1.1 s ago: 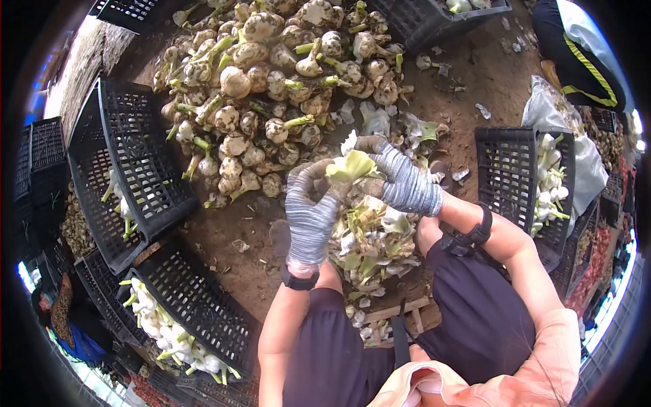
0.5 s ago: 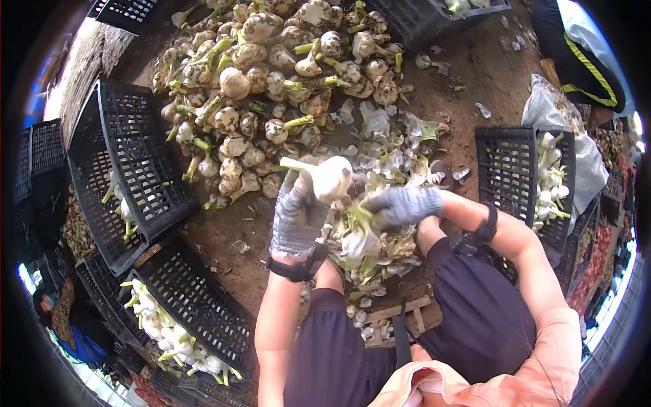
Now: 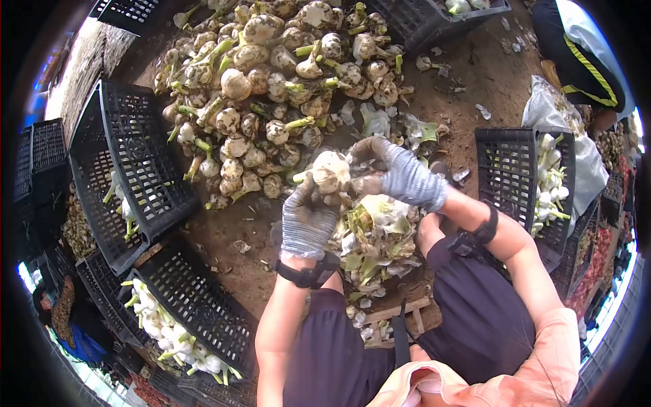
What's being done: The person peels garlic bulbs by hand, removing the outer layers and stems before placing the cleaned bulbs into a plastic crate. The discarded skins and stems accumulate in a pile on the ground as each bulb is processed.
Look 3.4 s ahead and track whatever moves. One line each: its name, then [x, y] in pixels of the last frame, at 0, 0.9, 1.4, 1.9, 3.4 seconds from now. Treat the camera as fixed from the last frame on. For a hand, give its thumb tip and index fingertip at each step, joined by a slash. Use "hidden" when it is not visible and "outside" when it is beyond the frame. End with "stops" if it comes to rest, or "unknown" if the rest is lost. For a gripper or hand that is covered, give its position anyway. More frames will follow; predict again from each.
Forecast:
garlic bulb with green stem: [330, 172] [336, 192] [342, 194] [341, 197] [309, 200]
left hand: [306, 177]/[320, 167] [323, 174]/[318, 182] [330, 182]/[323, 191] [332, 195]/[323, 205] [280, 209]/[278, 199]
right hand: [358, 186]/[358, 161] [346, 186]/[349, 172] [355, 192]/[352, 176] [356, 197]/[354, 178] [373, 182]/[357, 173]

